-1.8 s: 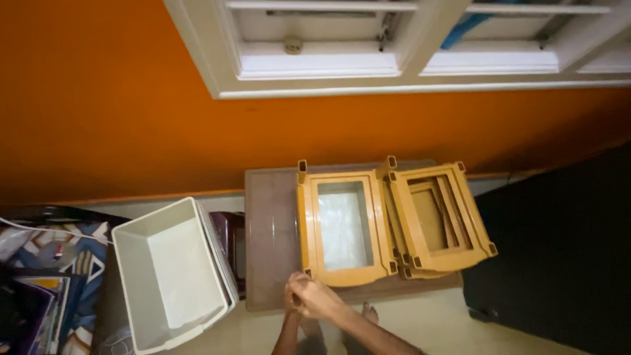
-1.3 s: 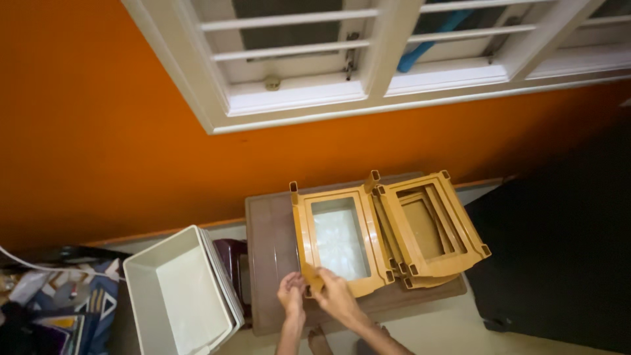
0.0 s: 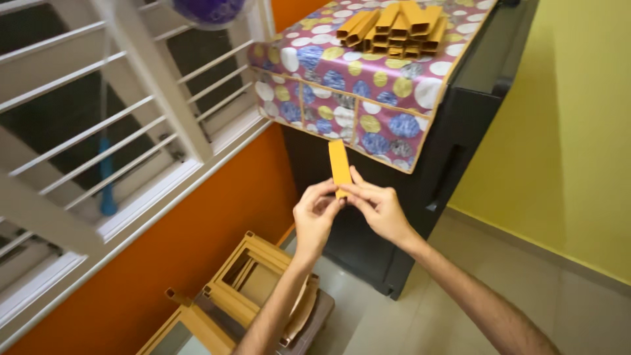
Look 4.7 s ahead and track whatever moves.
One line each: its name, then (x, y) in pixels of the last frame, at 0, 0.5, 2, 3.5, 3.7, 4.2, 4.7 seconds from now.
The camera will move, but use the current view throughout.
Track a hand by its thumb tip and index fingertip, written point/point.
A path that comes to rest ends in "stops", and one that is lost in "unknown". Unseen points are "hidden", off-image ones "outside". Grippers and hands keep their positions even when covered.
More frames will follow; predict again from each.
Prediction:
yellow rectangular plastic tube: (339, 167) (353, 66) hidden hidden hidden hidden hidden
left hand: (340, 199)/(337, 185) (349, 96)/(347, 86) (302, 184)/(301, 175) outside outside outside outside
right hand: (352, 199)/(344, 185) (361, 97)/(361, 83) (313, 168)/(312, 164) outside outside outside outside

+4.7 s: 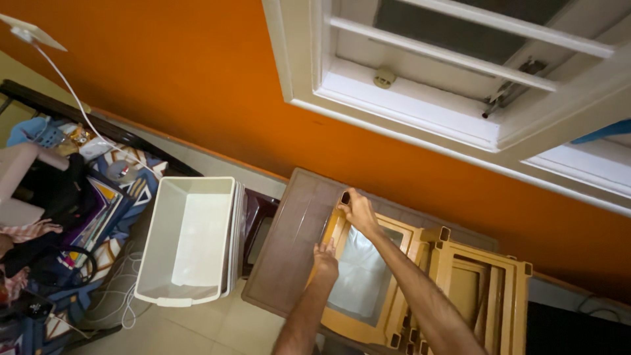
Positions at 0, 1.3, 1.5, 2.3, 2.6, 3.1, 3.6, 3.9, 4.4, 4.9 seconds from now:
yellow rectangular plastic tube: (344, 201) (472, 255) outside hidden hidden hidden hidden hidden hidden hidden
left hand: (334, 263)/(333, 246) (433, 257)/(439, 237) (526, 333)/(537, 310) unknown
right hand: (340, 205)/(346, 194) (439, 285)/(457, 259) outside/(594, 343) unknown

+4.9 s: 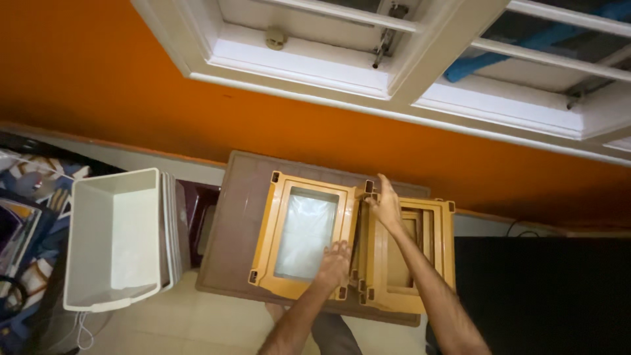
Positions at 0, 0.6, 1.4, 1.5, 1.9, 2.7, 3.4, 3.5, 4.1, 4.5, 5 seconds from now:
yellow rectangular plastic tube: (366, 189) (368, 187) (403, 196) (417, 205) (564, 296) hidden hidden hidden hidden outside outside
left hand: (344, 270)/(347, 245) (345, 266)/(346, 244) (371, 234)/(365, 209) (385, 216)/(372, 190) (468, 235)/(471, 214) unknown
right hand: (366, 199)/(381, 173) (362, 195)/(368, 183) (394, 200)/(408, 175) (409, 211)/(424, 188) (497, 288)/(535, 274) unknown

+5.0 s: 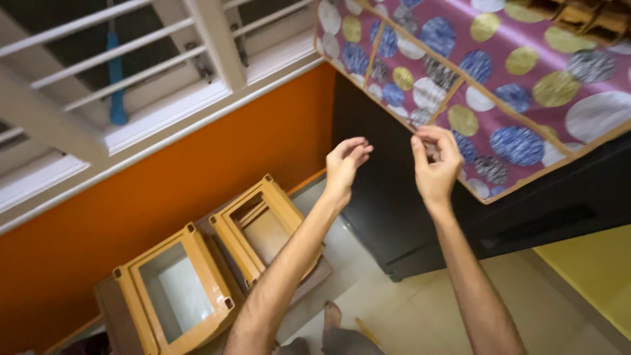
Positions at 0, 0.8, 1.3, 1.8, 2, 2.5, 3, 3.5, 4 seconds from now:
yellow rectangular plastic tube: (367, 331) (367, 331) (367, 331) (367, 331) (367, 331) (367, 331) (367, 331) outside outside
left hand: (360, 147)/(363, 141) (337, 319)/(340, 309) outside outside outside outside outside outside outside
right hand: (415, 137)/(420, 135) (370, 332)/(371, 327) outside outside outside outside outside outside outside

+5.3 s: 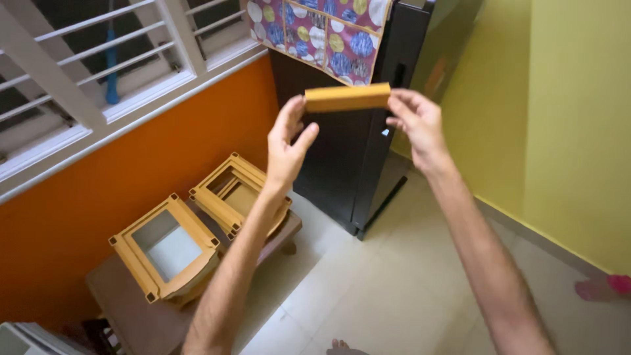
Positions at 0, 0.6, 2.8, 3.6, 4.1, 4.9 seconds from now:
yellow rectangular plastic tube: (347, 97) outside hidden hidden hidden hidden
yellow plastic drawer frame: (166, 247) (166, 247) (166, 247) (166, 247) (166, 247) (196, 263)
white plastic drawer bin: (166, 246) (166, 246) (166, 246) (166, 246) (166, 246) (147, 256)
left hand: (317, 126)/(301, 97) (306, 6)/outside (167, 44)/(175, 45) (190, 317)/(196, 312) (195, 312)/(197, 304) (191, 335)/(189, 339)
right hand: (394, 101)/(390, 93) outside (192, 25)/outside (229, 263)/(235, 260) (208, 269)/(213, 263) (177, 323)/(168, 297)

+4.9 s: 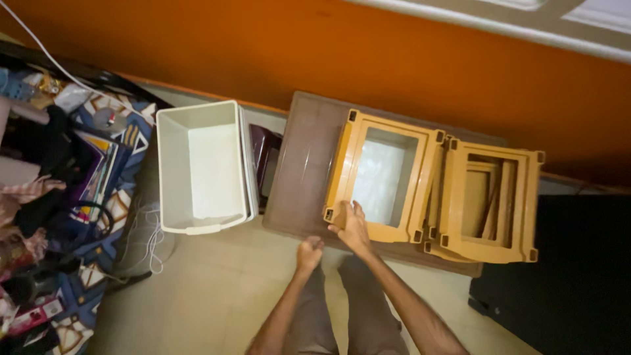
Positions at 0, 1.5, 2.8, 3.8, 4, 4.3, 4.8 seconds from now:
yellow plastic drawer frame: (383, 178) (383, 190) (356, 194) (361, 190) (372, 193) (378, 191) (386, 182)
white plastic drawer bin: (382, 178) (381, 190) (361, 185) (406, 209) (412, 211) (427, 223) (440, 218)
left hand: (324, 239)/(320, 235) (368, 205)/(360, 189) (329, 192)/(323, 179) (327, 190)/(330, 183) (336, 186)/(337, 176) (342, 182)/(342, 169) (354, 178)/(349, 165)
right hand: (329, 228)/(345, 200) (371, 201)/(385, 179) (404, 199)/(386, 196) (460, 192)/(449, 185) (473, 195)/(462, 187) (498, 212)/(483, 205) (499, 209)/(485, 201)

